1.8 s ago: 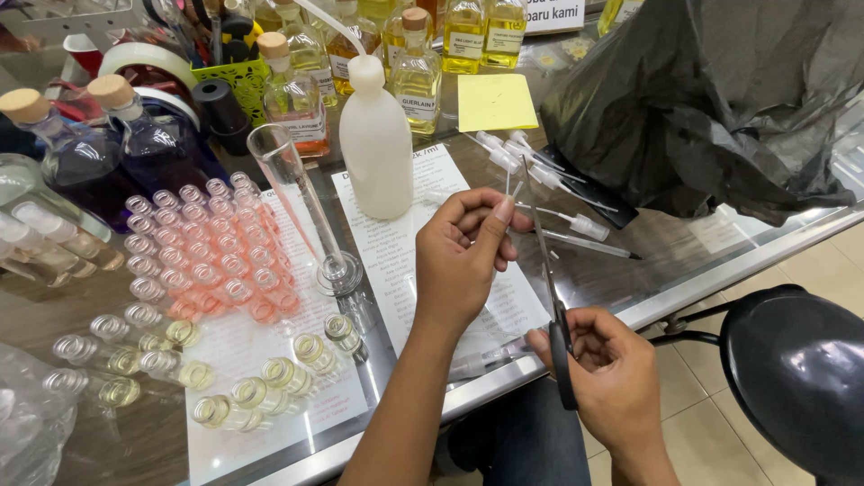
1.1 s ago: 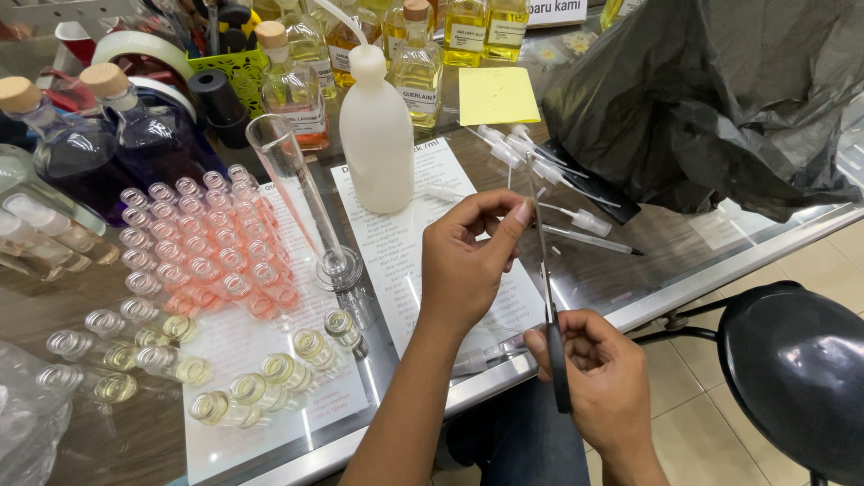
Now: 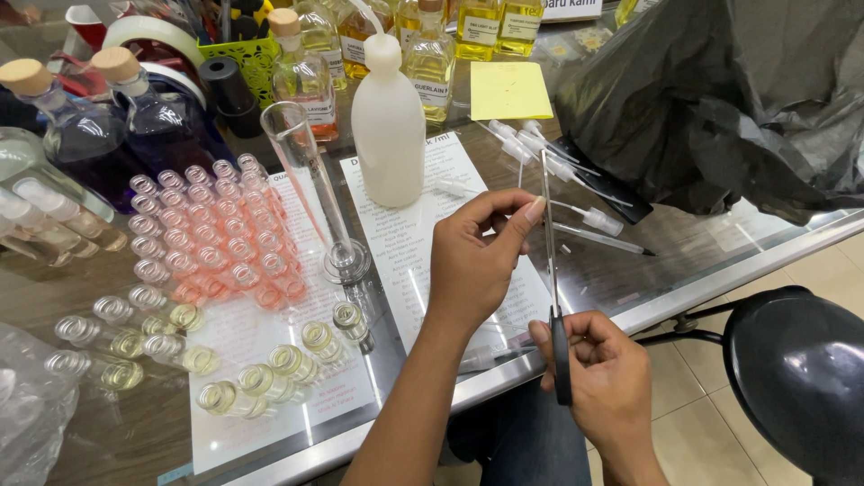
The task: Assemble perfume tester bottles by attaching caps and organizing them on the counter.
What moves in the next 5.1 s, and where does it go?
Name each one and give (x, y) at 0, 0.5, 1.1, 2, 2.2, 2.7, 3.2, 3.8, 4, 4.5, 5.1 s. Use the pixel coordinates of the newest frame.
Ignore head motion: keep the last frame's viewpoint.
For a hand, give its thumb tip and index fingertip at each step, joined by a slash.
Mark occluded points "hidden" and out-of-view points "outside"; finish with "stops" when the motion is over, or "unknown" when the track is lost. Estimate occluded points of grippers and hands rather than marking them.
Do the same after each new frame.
black-handled scissors: (556, 308) (579, 261) (574, 230) (577, 212) stops
translucent spray cap with tube: hidden (500, 265) (501, 270) (595, 354) (501, 358) (283, 354) (219, 392) (224, 384) (225, 382) (228, 376) hidden
glass vial of yellow perfume: (229, 400) (229, 400) (229, 400) (229, 400) (229, 400) (187, 411) (127, 464) (135, 474) (130, 469) (144, 459) hidden
left hand: (538, 206)/(538, 207) (523, 201)/(505, 197) (518, 203)/(518, 183) (200, 452)/(175, 422) (276, 405)/(235, 347) (262, 388)/(248, 353) (242, 409)/(234, 377) (249, 407)/(240, 405) (248, 403)/(246, 379) (252, 398)/(245, 375) (262, 385)/(255, 365)
right hand: (533, 327)/(554, 344) (568, 293)/(595, 303) (586, 252)/(598, 246) (588, 374)/(584, 322) (492, 390)/(486, 329) (286, 386)/(260, 336) (236, 401)/(206, 385) (230, 378)/(235, 384) (254, 400)/(264, 360) (279, 351)/(231, 366) (224, 397)/(234, 346)

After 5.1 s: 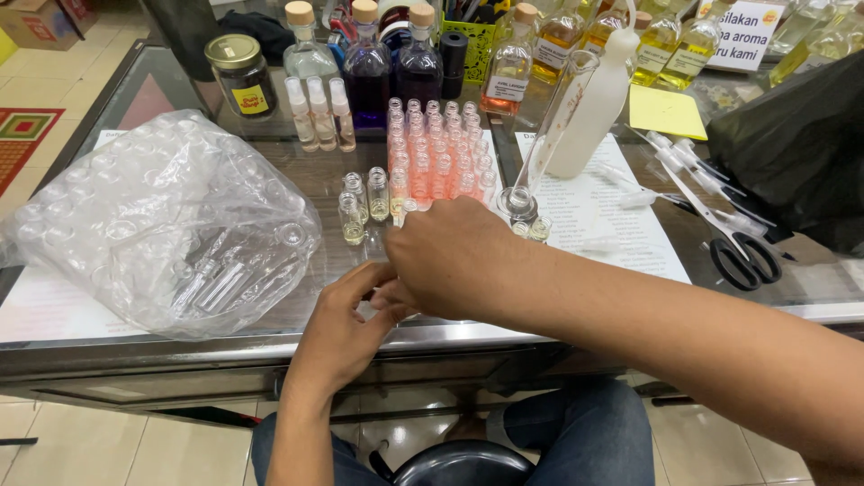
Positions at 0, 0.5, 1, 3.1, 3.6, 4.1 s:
right hand: (404, 290)/(416, 256) (391, 306)/(421, 277) (418, 301)/(397, 287) (496, 454)/(471, 389) (509, 472)/(484, 484) (551, 457)/(501, 443)

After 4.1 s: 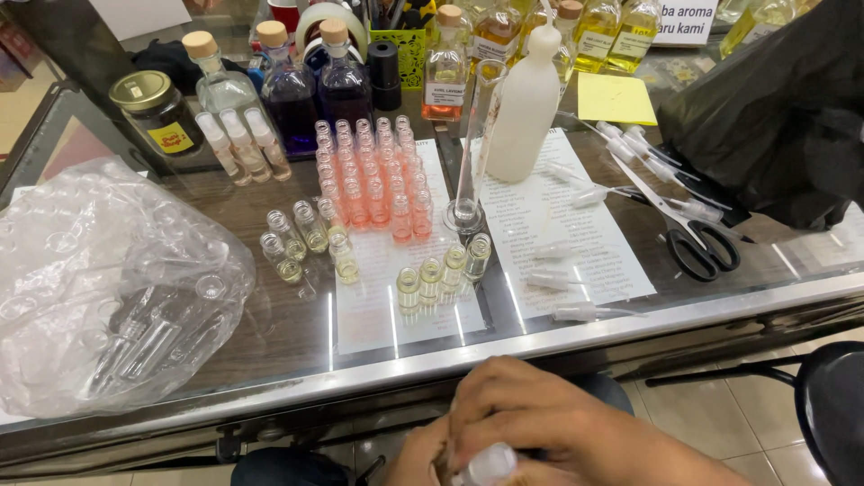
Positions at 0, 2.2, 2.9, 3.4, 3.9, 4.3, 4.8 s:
translucent spray cap with tube: (489, 466) (581, 106) (578, 94) stops
translucent spray cap with tube: (576, 312) (576, 312) (576, 312) (576, 312) (593, 317) (622, 282) (426, 257)
glass vial of yellow perfume: (409, 288) (409, 288) (409, 288) (409, 288) (409, 288) (420, 294) (393, 314)
left hand: (484, 439)/(491, 447) (684, 458)/(705, 463) (620, 384)/(618, 369) (377, 363)/(332, 316) (423, 326)/(393, 277) (420, 316)/(406, 291) (407, 334)/(396, 313)
right hand: (493, 475)/(452, 461) (564, 117)/(584, 125) (600, 147)/(609, 143) (619, 288)/(604, 276) (595, 338)/(569, 320) (607, 326)/(626, 265) (421, 290)/(430, 238)

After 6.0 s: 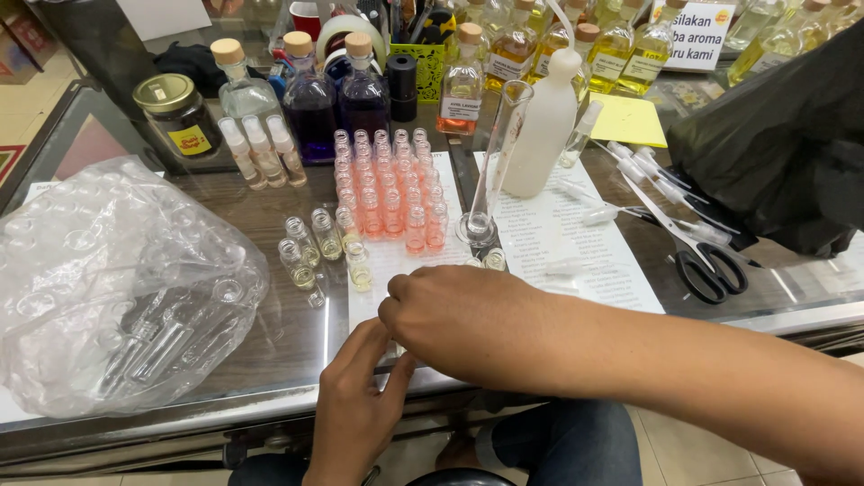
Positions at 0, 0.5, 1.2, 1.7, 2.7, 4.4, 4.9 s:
translucent spray cap with tube: hidden hidden (409, 323) (411, 362) (415, 455) hidden hidden
left hand: (410, 350)/(410, 325) (409, 352)/(413, 335) (403, 348)/(410, 328) (408, 353)/(412, 323) (428, 449)/(406, 359) unknown
right hand: (421, 336)/(418, 331) (390, 321)/(422, 292) (400, 347)/(410, 289) (414, 335)/(426, 310) (429, 461)/(426, 439) (498, 483)/outside (514, 467)/(468, 476)

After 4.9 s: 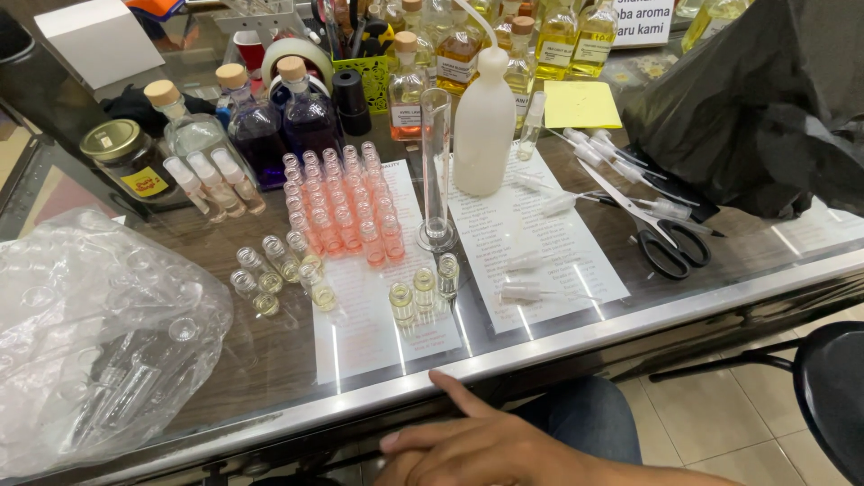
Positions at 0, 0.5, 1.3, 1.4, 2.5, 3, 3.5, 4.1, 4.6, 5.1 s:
translucent spray cap with tube: hidden (469, 404) (566, 123) (561, 125) (549, 123) stops
translucent spray cap with tube: (520, 293) (520, 293) (520, 293) (520, 293) (505, 325) (517, 315) (439, 274) (372, 312) (358, 278) hidden
glass vial of yellow perfume: (401, 302) (401, 302) (401, 302) (401, 302) (401, 302) (377, 338) (375, 343) (349, 342) (329, 315) (320, 325)
right hand: (457, 482)/outside (445, 417)/(439, 409) (549, 135)/(559, 141) (543, 139)/(552, 140) (520, 337)/(513, 316) (529, 337)/(519, 292) (436, 304)/(432, 249) (388, 330)/(368, 306) (379, 284)/(358, 277) (360, 282)/(380, 268)

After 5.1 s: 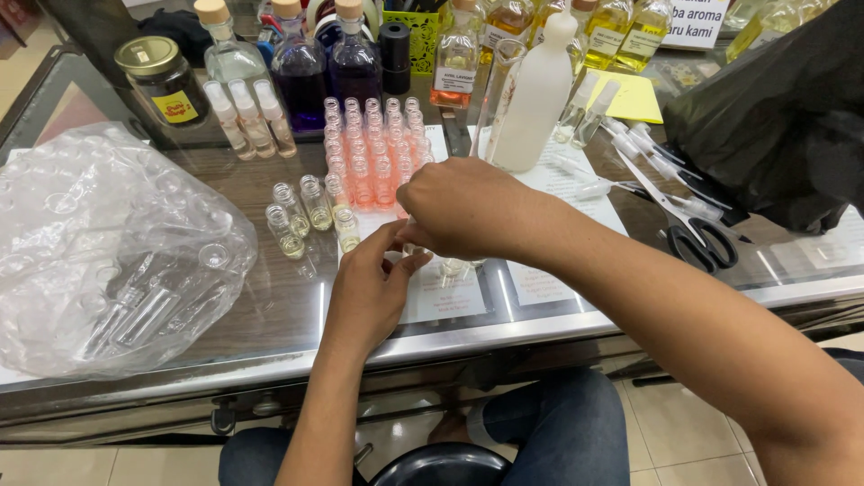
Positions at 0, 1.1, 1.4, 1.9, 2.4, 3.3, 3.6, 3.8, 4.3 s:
translucent spray cap with tube: hidden (420, 232) (426, 222) (422, 231) (447, 334) (553, 419) (558, 414) (562, 425) (561, 414)
glass vial of yellow perfume: (409, 250) (420, 249) (416, 248) (419, 250) (425, 352) hidden hidden hidden hidden
left hand: (425, 255)/(420, 232) (434, 258)/(424, 232) (432, 257)/(418, 231) (436, 253)/(424, 229) (475, 354)/(473, 350) (555, 422)/(554, 411) (563, 422)/(566, 408) (563, 428)/(566, 414) (563, 405)/(559, 398)
right hand: (408, 233)/(428, 223) (430, 238)/(429, 222) (422, 240)/(429, 204) (434, 239)/(433, 223) (443, 359)/(423, 327) (563, 417)/(510, 418) (529, 420)/(516, 391) (559, 426)/(510, 414) (538, 427)/(518, 404)

